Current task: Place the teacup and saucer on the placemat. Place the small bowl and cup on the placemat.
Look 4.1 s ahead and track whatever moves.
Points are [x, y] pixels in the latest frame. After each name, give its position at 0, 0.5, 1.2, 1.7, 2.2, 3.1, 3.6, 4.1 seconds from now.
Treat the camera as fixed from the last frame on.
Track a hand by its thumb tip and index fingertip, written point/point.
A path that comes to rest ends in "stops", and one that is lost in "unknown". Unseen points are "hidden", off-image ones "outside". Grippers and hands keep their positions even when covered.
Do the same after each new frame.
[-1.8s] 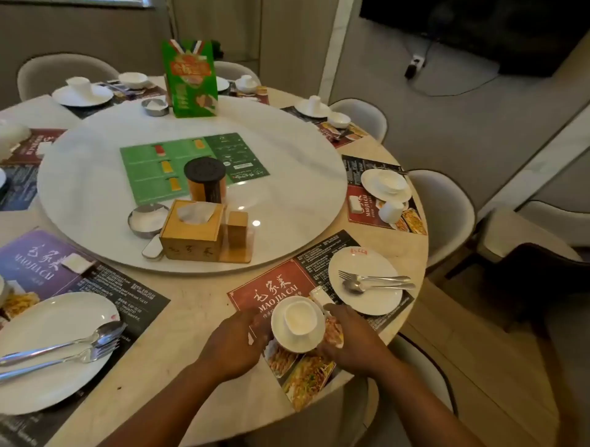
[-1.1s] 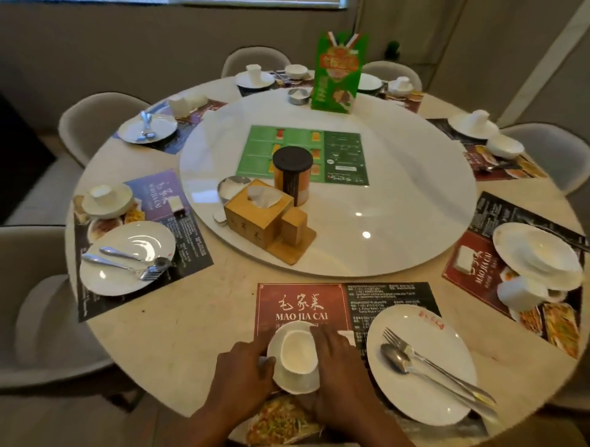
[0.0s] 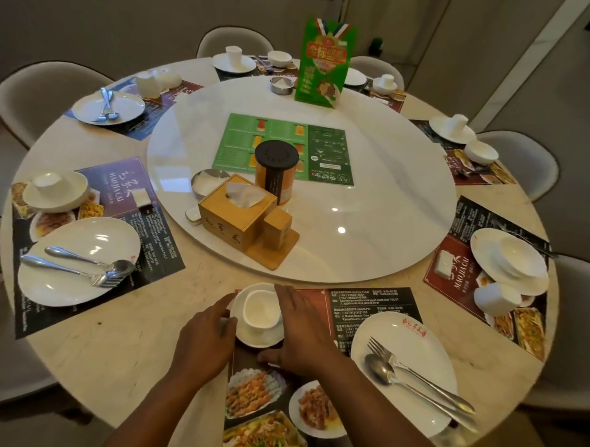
small white rectangular packet: hidden [332, 362] [340, 316] [357, 300] [363, 300] stops
white plate with red logo: [404, 372] [404, 372] [404, 372] [404, 372] [401, 374] [345, 375] stops
left hand: [237, 316]/[237, 289] [266, 373]/[266, 369] [301, 391]/[298, 376] [329, 377]/[328, 349] [366, 384]/[365, 350] [296, 377]/[299, 354] [285, 372]/[291, 359] [240, 349]/[231, 321]
right hand: [257, 354]/[275, 284] [333, 383]/[328, 331] [325, 329]/[347, 299] [342, 296]/[376, 288] [439, 347]/[433, 330] [399, 367]/[394, 351] [380, 355]/[386, 341] [258, 337]/[260, 286]

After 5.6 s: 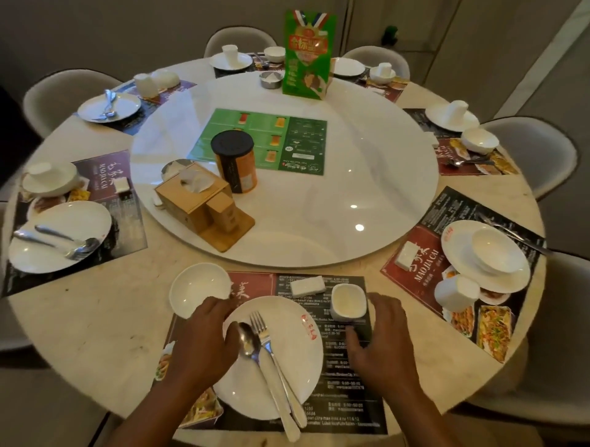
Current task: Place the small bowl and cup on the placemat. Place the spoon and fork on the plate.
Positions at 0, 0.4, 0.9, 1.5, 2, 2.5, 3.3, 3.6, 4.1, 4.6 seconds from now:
white plate with red logo: [269, 357] [269, 357] [269, 357] [265, 357] [267, 362] [272, 370] [268, 370] [272, 370] stops
metal spoon: [265, 378] [265, 378] [265, 378] [265, 378] [265, 378] [265, 378] [274, 366] [260, 375] [247, 374] [246, 376]
metal fork: [277, 369] [274, 363] [307, 347] [322, 362] [321, 326] [318, 323] [299, 350] [286, 357] [275, 358] [272, 361]
left hand: [239, 327]/[238, 305] [260, 372]/[257, 368] [224, 345]/[218, 333] [219, 340]/[224, 328] [219, 380]/[218, 360] [219, 371]/[221, 361] [216, 355]/[219, 344] [223, 343]/[224, 329] [231, 340]/[235, 323] [232, 338]/[237, 320]
right hand: [345, 331]/[364, 294] [272, 370]/[273, 351] [304, 368]/[300, 347] [308, 379]/[312, 369] [315, 340]/[320, 326] [310, 336]/[314, 326] [289, 373]/[298, 367] [258, 383]/[276, 385] [243, 381]/[262, 385] [257, 368]/[260, 376]

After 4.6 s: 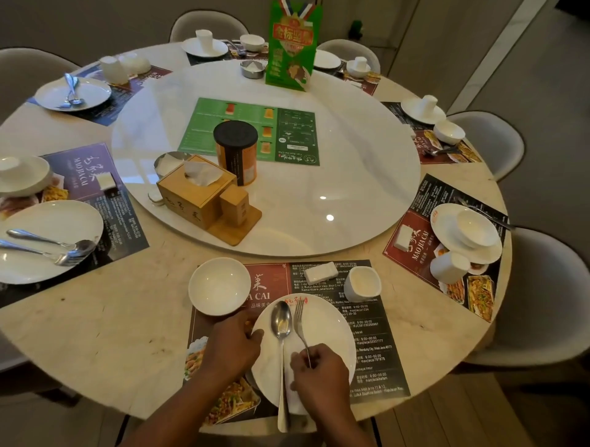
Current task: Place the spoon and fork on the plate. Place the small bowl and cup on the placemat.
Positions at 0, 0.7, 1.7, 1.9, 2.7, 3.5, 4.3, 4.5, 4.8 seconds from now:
small white rectangular packet: [321, 272] [321, 272] [321, 272] [321, 272] [321, 272] [312, 275] [307, 272] [308, 273] [316, 271]
metal fork: [305, 345] [319, 350] [323, 358] [322, 359] [322, 351] stops
left hand: [261, 328]/[262, 310] [283, 341]/[264, 302] [290, 370]/[286, 324] [289, 372]/[283, 326] [281, 364]/[274, 320] [254, 347]/[254, 327] [251, 339]/[252, 329] stops
right hand: [294, 353]/[298, 360] [316, 347]/[319, 344] [328, 383]/[314, 338] [328, 381]/[312, 338] [331, 363]/[323, 327] [330, 276]/[320, 264] [326, 271]/[318, 265] [326, 270]/[317, 262] [352, 267]/[353, 242]

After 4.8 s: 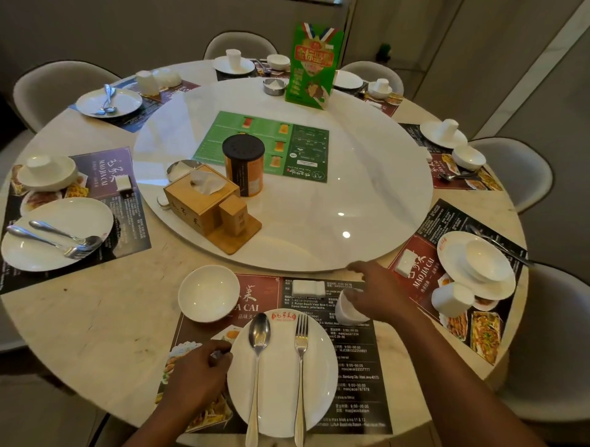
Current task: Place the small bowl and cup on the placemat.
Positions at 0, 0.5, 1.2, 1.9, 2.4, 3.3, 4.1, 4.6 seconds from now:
small white rectangular packet: [407, 263] [407, 263] [407, 263] [407, 263] [407, 263] [407, 263] [412, 261] [443, 217]
left hand: [229, 348]/[233, 341] [232, 364]/[237, 347] [233, 351]/[238, 334] [231, 350]/[234, 336] [288, 336]/[288, 321] [475, 323]/[453, 292] [446, 306]/[421, 276] [473, 299]/[451, 273]
right hand: [342, 288]/[346, 262] [355, 326]/[354, 284] [354, 324]/[355, 283] [352, 323]/[355, 282] [395, 398]/[396, 364] [528, 283]/[514, 269] [424, 253]/[411, 246] [455, 212]/[440, 209]

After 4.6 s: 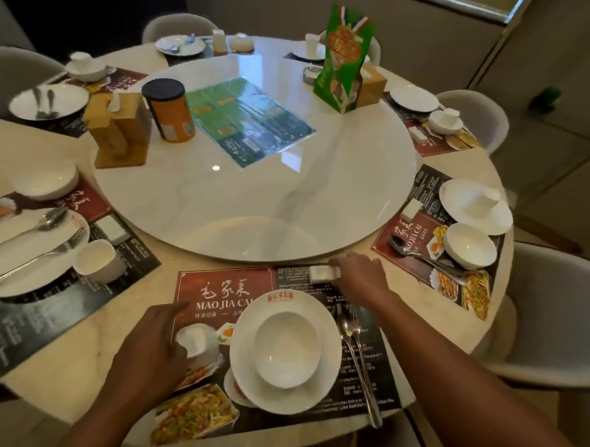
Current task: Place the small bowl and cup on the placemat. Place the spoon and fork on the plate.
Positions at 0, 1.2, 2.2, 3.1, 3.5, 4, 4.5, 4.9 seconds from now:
small white bowl: [287, 349] [281, 350] [281, 344] [195, 286] stops
left hand: [179, 348]/[187, 303] [202, 365]/[190, 312] [223, 316]/[227, 291] [165, 286]/[172, 269] [167, 289]/[171, 272] [174, 338]/[175, 328] [246, 402]/[237, 368] [243, 409]/[233, 378]
right hand: [341, 278]/[327, 262] [276, 325]/[278, 305] [260, 387]/[297, 302] [192, 320]/[212, 248] [202, 321]/[205, 251] [305, 326]/[314, 304] [325, 367]/[329, 346] [328, 362]/[331, 352]

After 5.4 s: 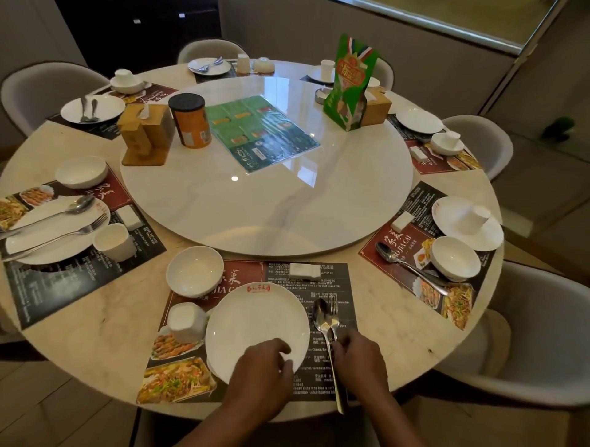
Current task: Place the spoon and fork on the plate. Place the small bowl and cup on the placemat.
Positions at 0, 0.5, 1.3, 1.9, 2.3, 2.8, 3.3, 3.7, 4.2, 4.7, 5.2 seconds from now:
white teacup: [187, 322] [187, 322] [187, 322] [187, 322] [187, 322] [187, 322] [187, 322] [180, 319] [230, 298] [328, 289] [336, 282]
metal spoon: [329, 352] [321, 344] [240, 341] [238, 342] [236, 341] [235, 339] stops
metal fork: [336, 341] [336, 337] [335, 346] [332, 345] [272, 341] [268, 337] [268, 348] stops
left hand: [297, 354]/[295, 340] [309, 347]/[307, 340] [243, 324]/[246, 332] [243, 324]/[237, 329] [241, 323]/[233, 334] [242, 322]/[235, 331] [226, 331]/[223, 336] [159, 348]/[157, 329] [209, 291]/[213, 284] [314, 288]/[317, 274] [290, 274]/[292, 264]
right hand: [332, 339]/[337, 344] [325, 347]/[328, 350] [327, 343]/[335, 334] [327, 335]/[329, 333] [271, 335]/[275, 324] [269, 333]/[273, 322] [244, 312]/[248, 294] [181, 333]/[169, 295] [219, 320]/[230, 278] [310, 307]/[330, 275] [323, 297]/[340, 266]

